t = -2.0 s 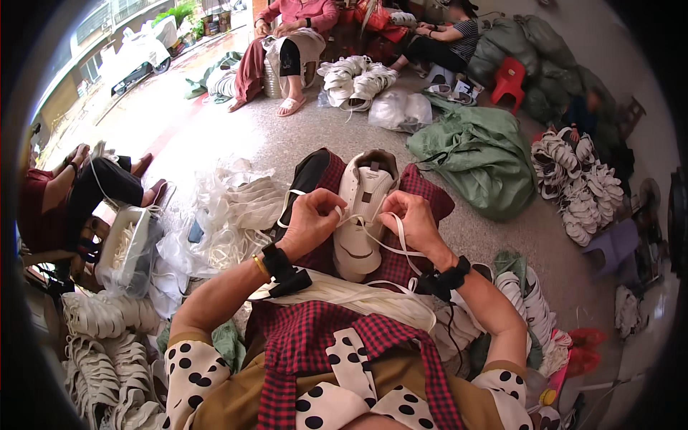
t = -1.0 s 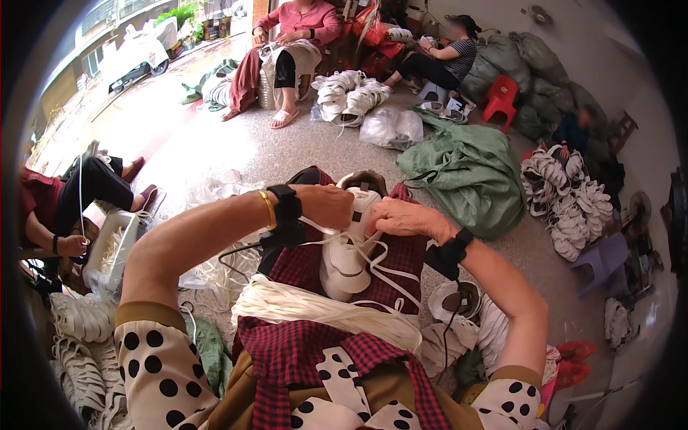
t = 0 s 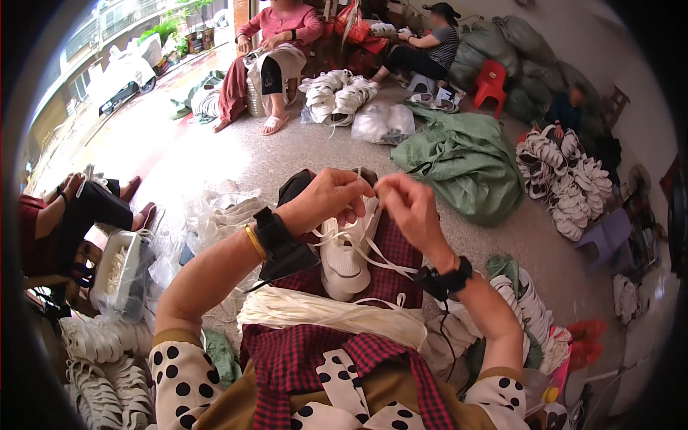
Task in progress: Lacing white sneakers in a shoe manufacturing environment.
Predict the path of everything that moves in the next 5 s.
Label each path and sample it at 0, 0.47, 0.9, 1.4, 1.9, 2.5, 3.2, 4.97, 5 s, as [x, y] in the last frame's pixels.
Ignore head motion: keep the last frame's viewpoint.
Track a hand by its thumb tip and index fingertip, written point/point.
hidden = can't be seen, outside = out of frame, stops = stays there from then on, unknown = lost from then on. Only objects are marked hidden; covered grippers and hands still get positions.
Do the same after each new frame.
left hand: [367, 185]/[370, 198] [259, 161]/[265, 157] [306, 202]/[305, 188] [323, 213]/[317, 212] [327, 220]/[329, 237] [331, 238]/[326, 247] [333, 243]/[330, 243] [286, 221]/[287, 210] [275, 219]/[277, 210]
right hand: [382, 188]/[376, 188] [455, 188]/[450, 195] [437, 217]/[436, 219] [371, 238]/[376, 232] [391, 228]/[392, 239] [371, 274]/[371, 264] [392, 218]/[384, 208] [428, 230]/[432, 225] [437, 229]/[439, 223]

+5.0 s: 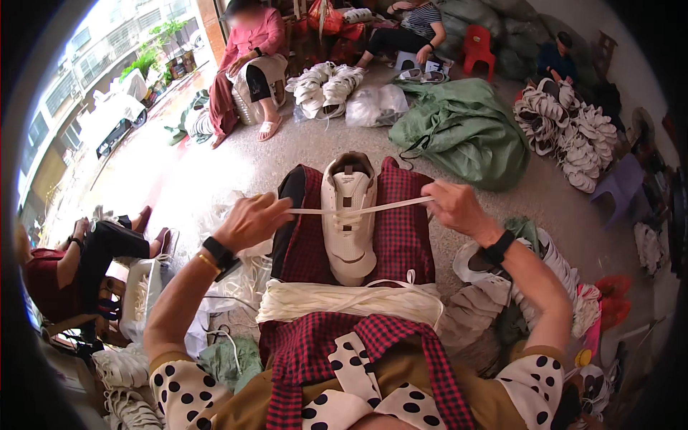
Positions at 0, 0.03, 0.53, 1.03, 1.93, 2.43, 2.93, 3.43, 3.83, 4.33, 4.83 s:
left hand: [287, 217]/[286, 207] [277, 217]/[277, 208] [115, 216]/[117, 205] [217, 197]/[222, 186] [323, 208]/[324, 203] [322, 207]/[322, 199] [324, 206]/[324, 201] [314, 203]/[333, 191] [312, 201]/[324, 201] [339, 212]/[341, 192] [344, 169]/[350, 168]
right hand: [428, 202]/[431, 196] [438, 199]/[438, 193] [584, 180]/[580, 171] [451, 185]/[448, 180] [375, 213]/[375, 209] [368, 214]/[375, 209] [370, 215]/[377, 209] [370, 195]/[357, 192] [365, 205]/[361, 207] [376, 201]/[362, 208] [368, 172]/[368, 175]

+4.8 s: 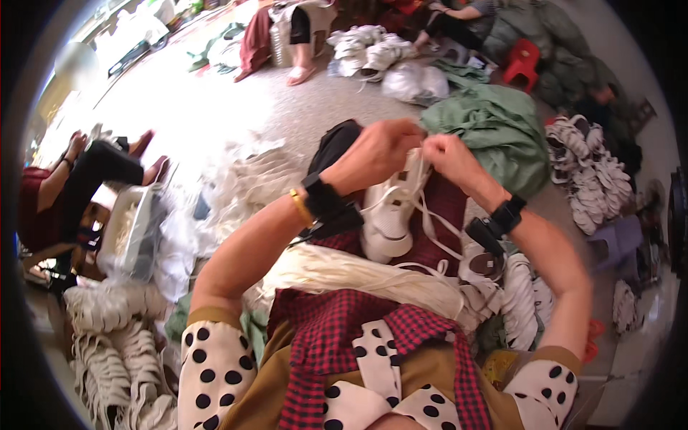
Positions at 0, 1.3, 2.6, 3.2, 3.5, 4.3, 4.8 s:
white shoelace: [409, 196] [404, 195] [398, 194] stops
left hand: [416, 143]/[419, 143] [423, 154]/[423, 155] [390, 165]/[395, 161] [350, 161]/[363, 161] [345, 159]/[358, 161] [346, 164]/[359, 166] [346, 165]/[359, 166]
right hand: [423, 151]/[421, 154] [416, 171]/[403, 166] [418, 174]/[416, 169] [411, 179]/[410, 181] [406, 181]/[412, 178] [411, 176]/[414, 172] [405, 180]/[407, 174]

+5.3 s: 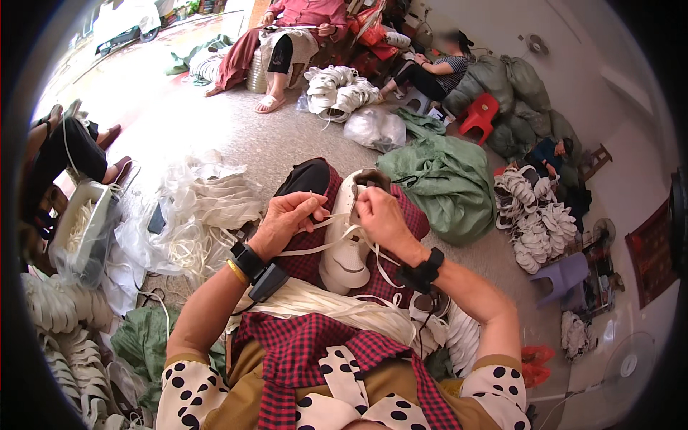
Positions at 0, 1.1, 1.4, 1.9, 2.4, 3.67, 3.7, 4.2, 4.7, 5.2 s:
white shoelace: [354, 228] [363, 234] [356, 232] [350, 235] [354, 235] [360, 243] [360, 242] [362, 245] [361, 246] [355, 224]
left hand: [313, 199]/[324, 201] [354, 199]/[361, 199] [340, 204]/[343, 201] [343, 214]/[342, 209] [350, 217]/[345, 215] [353, 216]/[362, 207] [353, 216]/[361, 206] [356, 216]/[362, 207] [360, 209]/[367, 203] [316, 180]/[321, 174]
right hand: [359, 202]/[362, 200] [365, 193]/[363, 178] [369, 194]/[366, 180] [363, 215]/[353, 195] [368, 221]/[357, 201] [382, 217]/[384, 179] [385, 215]/[392, 177] [372, 221]/[373, 196] [371, 219]/[373, 195] [459, 212]/[461, 207]

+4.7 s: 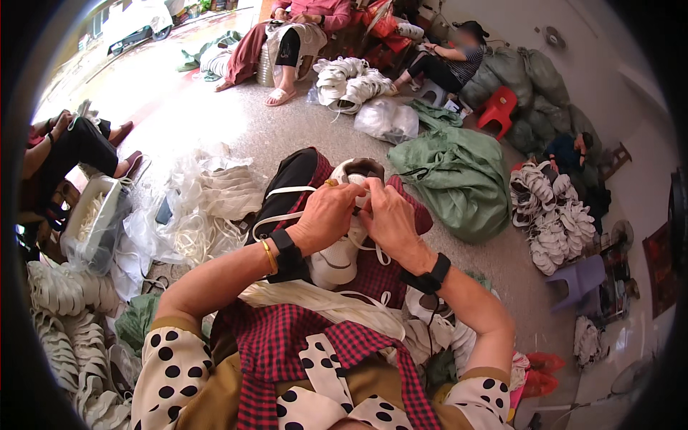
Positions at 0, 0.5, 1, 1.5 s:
white shoelace: [353, 241] [346, 217] [350, 223] [359, 221]
left hand: [352, 201]/[359, 196] [303, 171]/[308, 164] [325, 216]/[332, 210] [342, 229]/[330, 219]
right hand: [365, 212]/[366, 187] [464, 207]/[465, 201] [448, 220]/[452, 210] [374, 208]/[379, 217]

